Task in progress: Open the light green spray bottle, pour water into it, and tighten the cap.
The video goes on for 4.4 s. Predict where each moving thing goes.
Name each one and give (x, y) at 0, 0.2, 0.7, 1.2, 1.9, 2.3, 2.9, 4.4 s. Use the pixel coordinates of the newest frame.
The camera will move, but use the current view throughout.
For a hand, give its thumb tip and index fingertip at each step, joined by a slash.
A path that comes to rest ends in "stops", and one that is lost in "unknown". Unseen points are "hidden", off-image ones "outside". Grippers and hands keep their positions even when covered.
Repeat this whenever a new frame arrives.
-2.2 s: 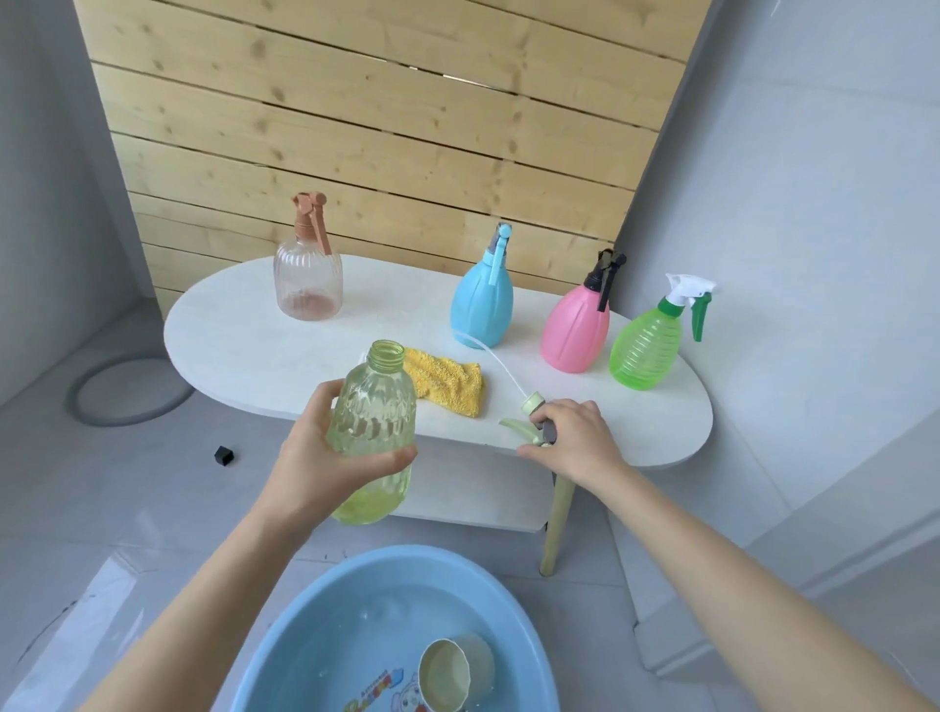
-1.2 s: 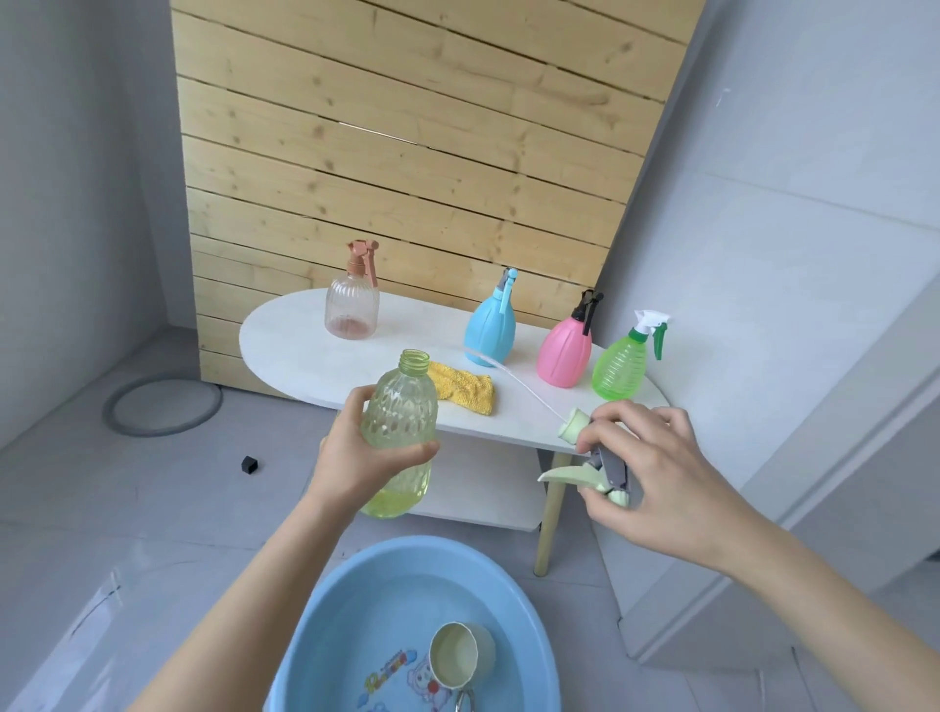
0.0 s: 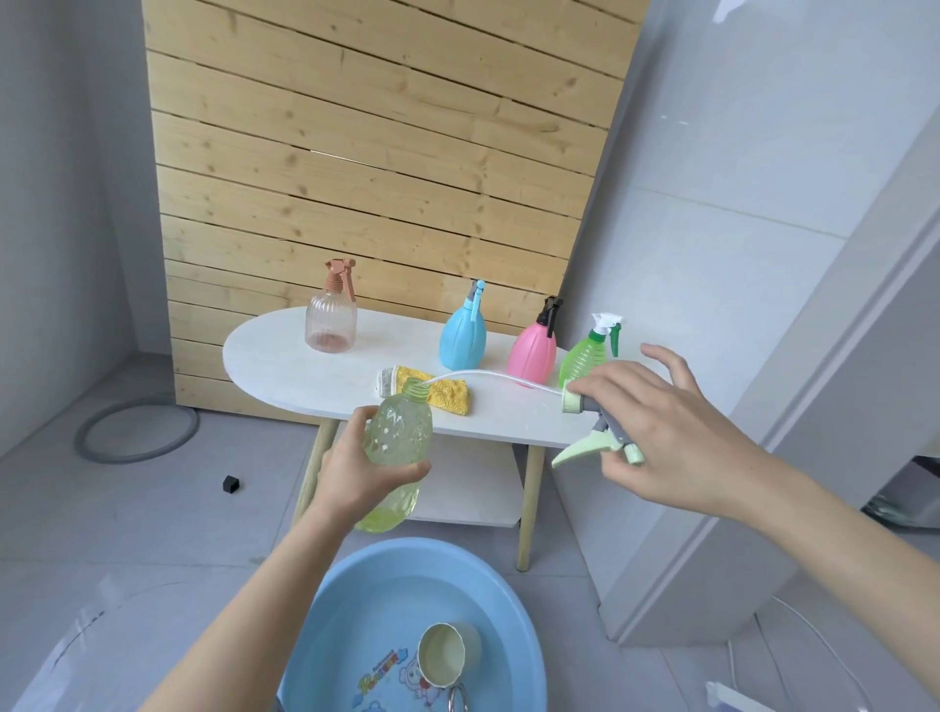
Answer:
light green translucent bottle: (395, 452) (406, 456) (419, 449) (424, 440) (424, 444) (433, 443) (439, 448) (419, 433)
gray and pale green spray head: (605, 427) (583, 394) (484, 315) (453, 311) (439, 322) (440, 334) (453, 343) (424, 324)
left hand: (428, 461)/(389, 413) (438, 467)/(400, 417) (455, 465)/(418, 410) (457, 457)/(422, 400) (459, 448)/(415, 405) (468, 450)/(427, 407) (470, 460)/(435, 411) (447, 433)/(405, 393)
right hand: (612, 444)/(578, 399) (588, 403)/(552, 371) (458, 337)/(478, 323) (425, 330)/(447, 321) (410, 339)/(426, 324) (439, 369)/(430, 343) (457, 385)/(448, 367) (428, 368)/(437, 352)

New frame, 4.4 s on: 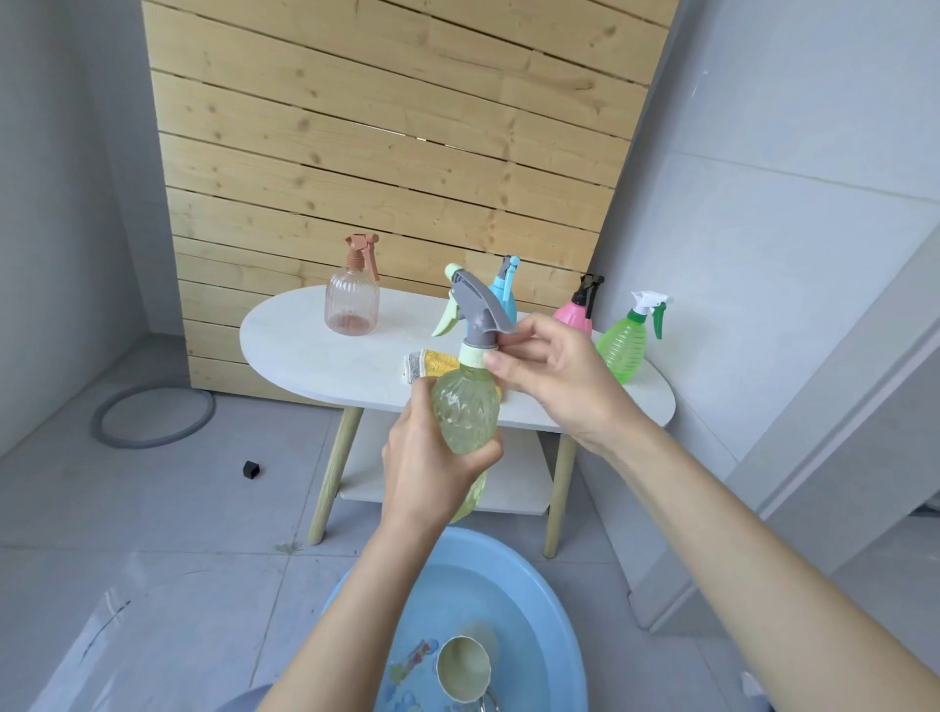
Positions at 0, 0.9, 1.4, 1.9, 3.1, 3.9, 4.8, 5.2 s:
gray and pale green spray head: (476, 308) (486, 302) (499, 316) (494, 323) (494, 319) (499, 319) (505, 321) (508, 323)
left hand: (498, 431)/(450, 386) (505, 434)/(458, 386) (504, 428)/(453, 382) (507, 434)/(459, 388) (503, 433)/(459, 388) (512, 430)/(463, 384) stops
right hand: (480, 359)/(490, 340) (490, 364)/(473, 331) (461, 371)/(488, 354) (491, 369)/(495, 353) (488, 360)/(479, 344) (483, 356)/(478, 344) (483, 365)/(480, 353) (458, 363)/(473, 363)

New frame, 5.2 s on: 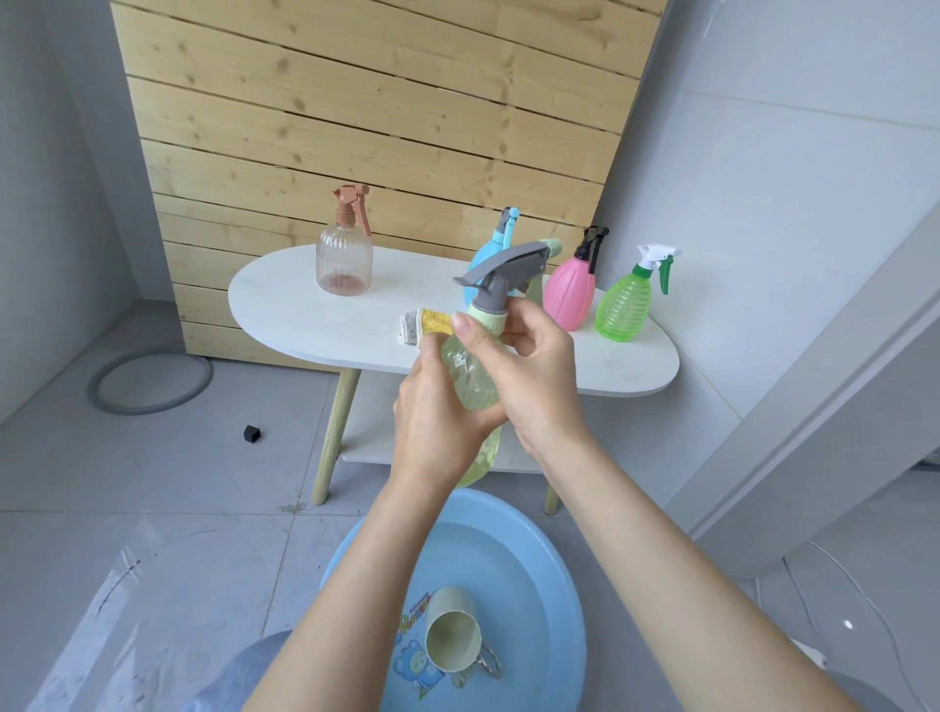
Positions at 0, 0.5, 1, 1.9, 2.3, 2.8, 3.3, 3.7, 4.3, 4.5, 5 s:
light green translucent bottle: (474, 389) (467, 384) (464, 386) (459, 378) (492, 383) (494, 374) (487, 348) (482, 327) (446, 225) (439, 235) (430, 249)
gray and pale green spray head: (507, 272) (501, 268) (492, 269) (500, 275) (533, 235) (541, 240) (546, 224) (513, 176) (458, 132) (446, 157) (439, 183)
left hand: (518, 388)/(459, 338) (509, 383)/(453, 339) (496, 383)/(447, 334) (484, 369)/(438, 335) (530, 431)/(488, 365) (546, 418)/(460, 339) (512, 388)/(456, 317) (510, 370)/(476, 306) (462, 257)/(422, 235) (452, 264)/(415, 245) (437, 278)/(410, 249)
right hand: (453, 316)/(470, 316) (455, 314)/(493, 319) (433, 320)/(474, 306) (448, 307)/(479, 344) (502, 271)/(490, 263) (496, 270)/(507, 295) (523, 261)/(524, 285) (527, 214)/(520, 198) (461, 136)/(464, 151) (449, 156)/(454, 172) (438, 178)/(444, 191)

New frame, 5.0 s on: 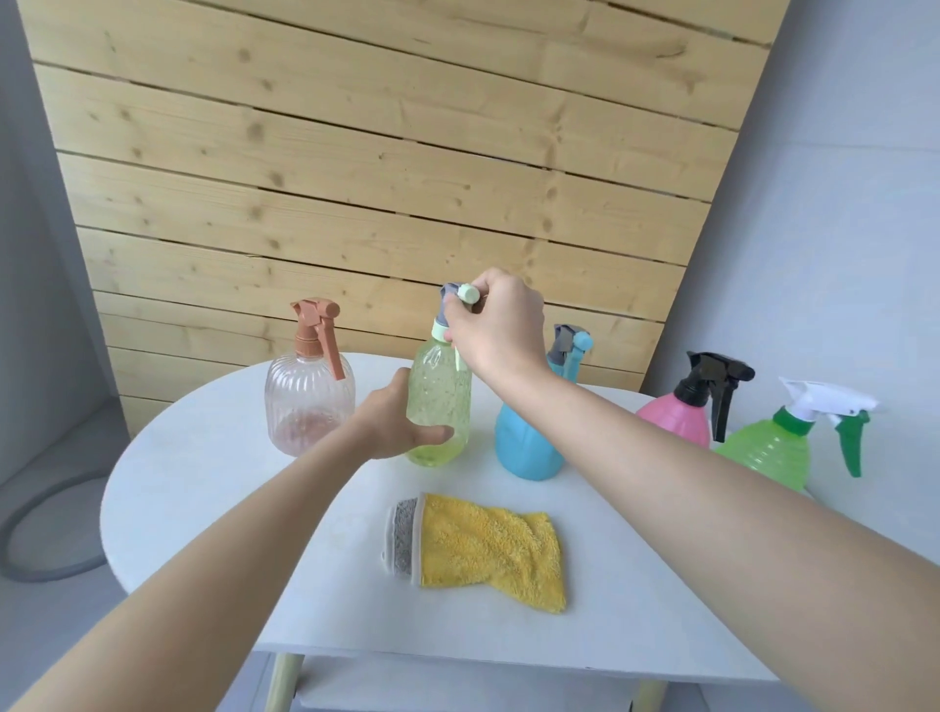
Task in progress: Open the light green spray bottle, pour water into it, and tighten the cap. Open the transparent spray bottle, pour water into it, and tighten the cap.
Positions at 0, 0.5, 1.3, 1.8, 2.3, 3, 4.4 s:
transparent ribbed bottle: (308, 404) (308, 404) (299, 401) (290, 440) outside outside outside
terracotta brown spray head: (316, 326) (316, 326) (290, 313) (389, 290) hidden hidden hidden
left hand: (454, 430)/(414, 377) (412, 410)/(388, 363) (331, 417)/(245, 350) (386, 527)/(201, 323) unknown
right hand: (453, 289)/(464, 308) (412, 250)/(436, 217) (296, 300)/(283, 310) unknown

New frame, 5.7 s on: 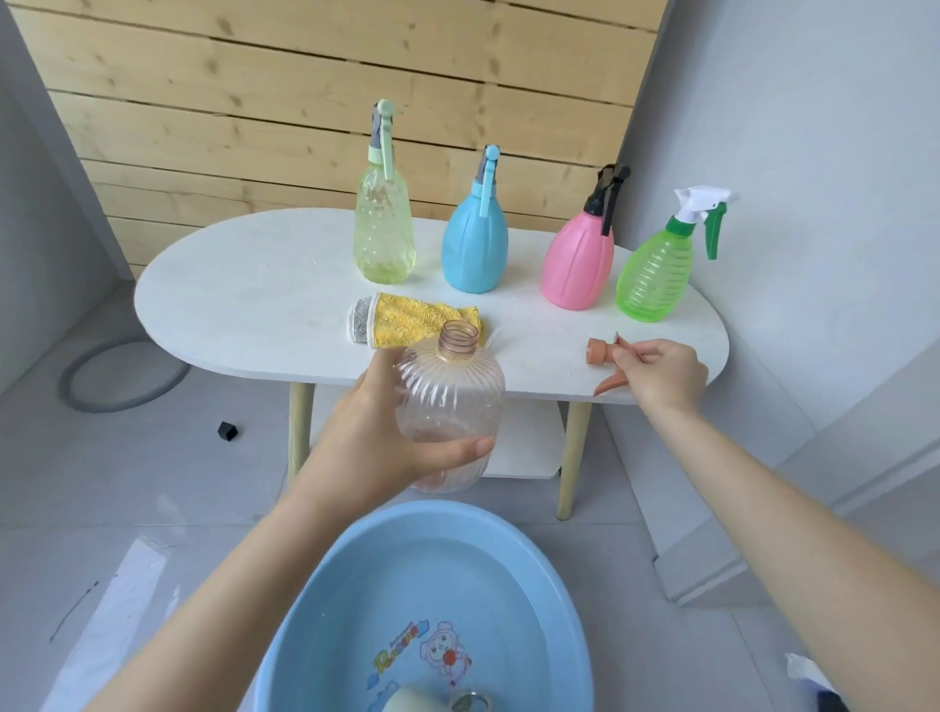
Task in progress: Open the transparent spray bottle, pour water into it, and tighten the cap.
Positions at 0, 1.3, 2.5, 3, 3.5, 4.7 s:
transparent ribbed bottle: (448, 411) (423, 442) (445, 596) (460, 621) (456, 614) (449, 614)
left hand: (488, 443)/(423, 338) (422, 413)/(407, 386) (299, 616)/(280, 575) (326, 604)/(319, 563) (323, 607)/(318, 566) (318, 613)/(316, 567)
right hand: (620, 346)/(622, 352) (434, 441)/(457, 369) (420, 613)/(462, 558) (444, 631)/(485, 567) (438, 636)/(475, 571) (430, 633)/(473, 569)

